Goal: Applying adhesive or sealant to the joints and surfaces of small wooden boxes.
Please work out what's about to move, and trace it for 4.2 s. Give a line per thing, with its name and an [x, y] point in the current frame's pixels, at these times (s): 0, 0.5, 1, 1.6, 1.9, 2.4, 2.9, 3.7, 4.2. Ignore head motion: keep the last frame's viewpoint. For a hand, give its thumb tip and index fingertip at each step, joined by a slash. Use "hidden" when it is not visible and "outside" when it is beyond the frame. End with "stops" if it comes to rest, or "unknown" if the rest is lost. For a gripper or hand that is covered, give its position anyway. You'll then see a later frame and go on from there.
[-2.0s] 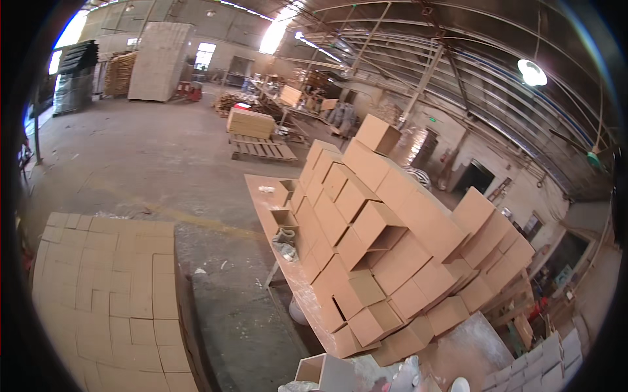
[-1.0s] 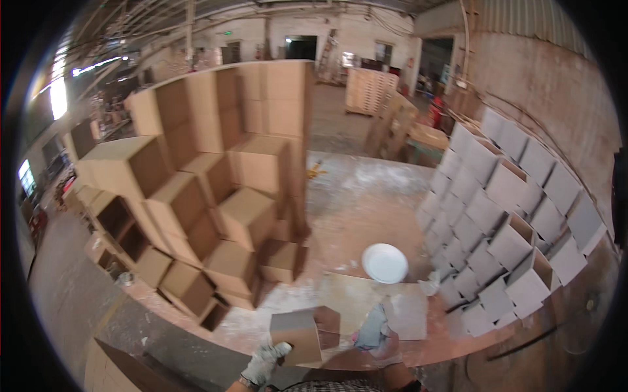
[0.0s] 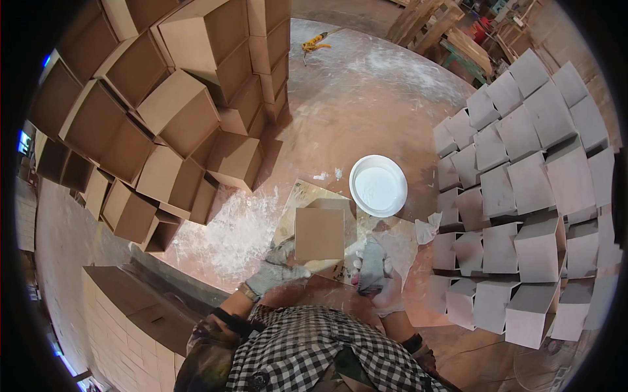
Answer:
small wooden box: [319, 233] [329, 228] [332, 226] stops
grey wiping rag: [371, 266] [377, 242] [349, 218] [346, 244] [343, 202] [327, 245] [317, 252] [314, 252] [328, 255]
left hand: [307, 270]/[305, 242] [322, 259]/[327, 241] [322, 254]/[326, 236] [323, 257]/[323, 236] [323, 252]/[324, 233] [324, 259]/[319, 234] [321, 256]/[319, 234] [322, 257]/[320, 237] [323, 256]/[322, 239]
right hand: [390, 257]/[369, 251] [378, 247]/[376, 231] [360, 226]/[356, 219] [353, 251]/[345, 237] [347, 230]/[340, 212] [336, 250]/[332, 236] [325, 254]/[320, 241] [321, 258]/[316, 244] [335, 259]/[324, 245]

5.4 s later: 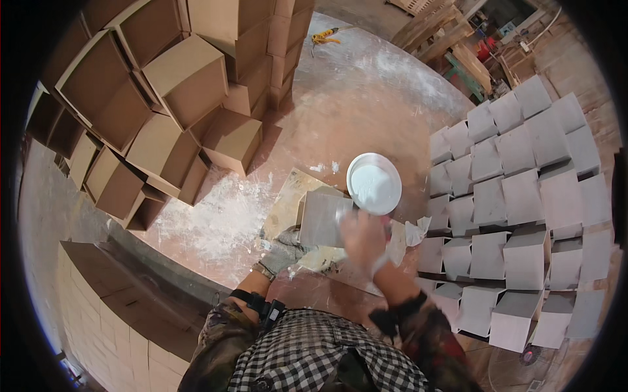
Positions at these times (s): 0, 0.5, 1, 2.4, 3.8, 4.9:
small wooden box: [324, 219] [335, 209] hidden [330, 212] [326, 220] [323, 223]
grey wiping rag: [346, 214] hidden hidden [305, 239] [313, 266] [336, 204]
left hand: [309, 242]/[313, 231] [324, 244]/[327, 232] [307, 231]/[309, 220] [310, 247]/[314, 237] stops
right hand: [349, 229]/[347, 219] [344, 232]/[352, 225] [348, 217]/[348, 197] [310, 247]/[303, 233] [326, 270]/[310, 261] [340, 213]/[331, 201]

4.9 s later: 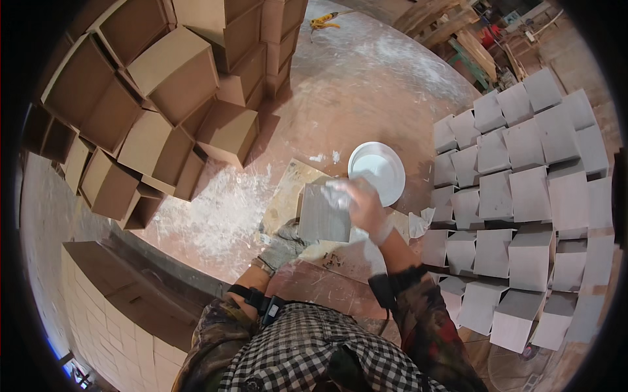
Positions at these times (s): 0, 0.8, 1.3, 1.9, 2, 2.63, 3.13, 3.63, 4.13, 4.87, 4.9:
small wooden box: [325, 213] [323, 209] [328, 205] [326, 212] [326, 212] [316, 211] [313, 205] [302, 215] [309, 220] [313, 216] [316, 215]
grey wiping rag: [338, 194] [310, 239] [298, 236] [315, 262] [347, 233] [322, 271] [381, 269] [333, 197] [324, 190] [275, 239] [273, 247]
left hand: [311, 236]/[315, 225] [312, 244]/[309, 225] [310, 241]/[311, 224] [313, 236]/[317, 225] [309, 238]/[313, 228] [304, 236]/[306, 230] [302, 237]/[303, 229] [286, 240]/[288, 232] [293, 242]/[297, 231] [298, 245]/[301, 231] [299, 245]/[302, 232]
right hand: [342, 203]/[332, 192] [322, 234]/[309, 224] [306, 230]/[294, 220] [324, 264]/[316, 250] [346, 242]/[341, 223] [328, 278]/[320, 264] [392, 267]/[387, 248] [340, 204]/[335, 187] [330, 200]/[322, 185] [284, 237]/[277, 227] [280, 247]/[272, 238]

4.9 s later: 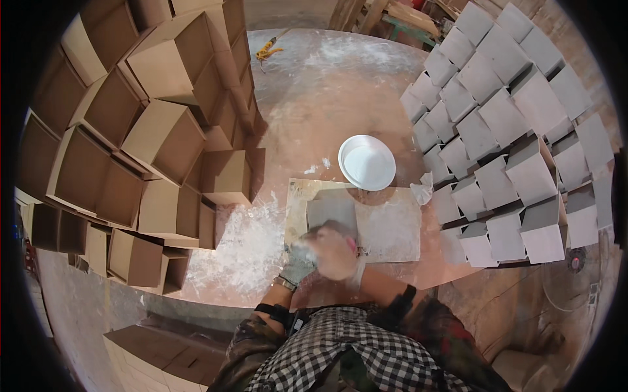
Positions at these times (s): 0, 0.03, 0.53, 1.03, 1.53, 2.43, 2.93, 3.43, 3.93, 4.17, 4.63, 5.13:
grey wiping rag: [305, 250] [306, 257] [412, 253] [402, 241] [392, 182] [384, 171] [389, 168] [374, 225] [356, 226] [345, 193] [340, 204] [347, 239]
left hand: [327, 251]/[326, 238] [328, 251]/[327, 238] [323, 248]/[322, 239] [300, 220]/[303, 220] [330, 256]/[321, 244] [331, 251]/[328, 237] [326, 245]/[328, 234] [333, 247]/[329, 236] [320, 237]/[324, 226] [335, 244]/[327, 226] [336, 244]/[333, 233] [334, 244]/[330, 230]
right hand: [312, 245]/[303, 238] [311, 255]/[302, 249] [419, 249]/[401, 235] [413, 231]/[393, 228] [391, 187]/[389, 179] [383, 174]/[383, 171] [391, 175]/[389, 174] [380, 222]/[368, 211] [364, 232]/[360, 224] [356, 207]/[353, 203] [353, 211]/[336, 209] [357, 233]/[341, 231]

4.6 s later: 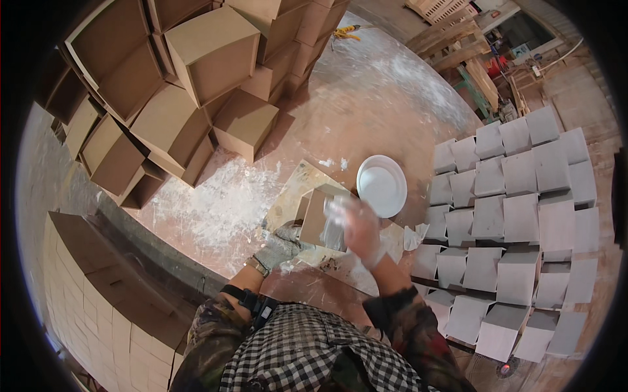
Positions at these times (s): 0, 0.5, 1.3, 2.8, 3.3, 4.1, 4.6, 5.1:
small wooden box: [324, 218] [323, 217] [322, 213] [334, 217] [324, 217] [316, 225] [348, 213] [323, 215]
grey wiping rag: [337, 210] [325, 246] [312, 239] [328, 184] [323, 176] [293, 237] [304, 227] [315, 218]
left hand: [308, 243]/[310, 231] [307, 242]/[310, 228] [309, 246]/[306, 226] [308, 243]/[308, 222] [309, 235]/[307, 216] [290, 240]/[289, 224] [314, 238]/[313, 222] [312, 236]/[311, 220]
right hand: [344, 223]/[330, 213] [337, 245]/[324, 236] [328, 239]/[314, 225] [324, 198]/[317, 181] [323, 196]/[314, 181] [305, 238]/[295, 224] [334, 237]/[341, 223] [326, 229]/[318, 211]

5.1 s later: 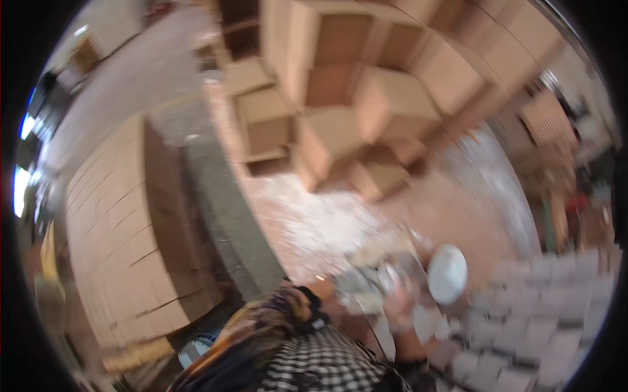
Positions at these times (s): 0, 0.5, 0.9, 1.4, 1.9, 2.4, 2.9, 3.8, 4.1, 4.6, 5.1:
grey wiping rag: [391, 275] [427, 284] [425, 284] [426, 278] [401, 290] [386, 305] [385, 305] [377, 297] [402, 254] [400, 251] [417, 339]
right hand: [394, 288]/[397, 271] [431, 292]/[435, 278] [423, 299]/[425, 286] [421, 295]/[425, 284] [407, 299]/[411, 284] [397, 311]/[398, 296] [393, 311]/[392, 294] [387, 301]/[387, 283] [402, 271]/[406, 253] [398, 269]/[401, 247] [417, 337]/[422, 328]

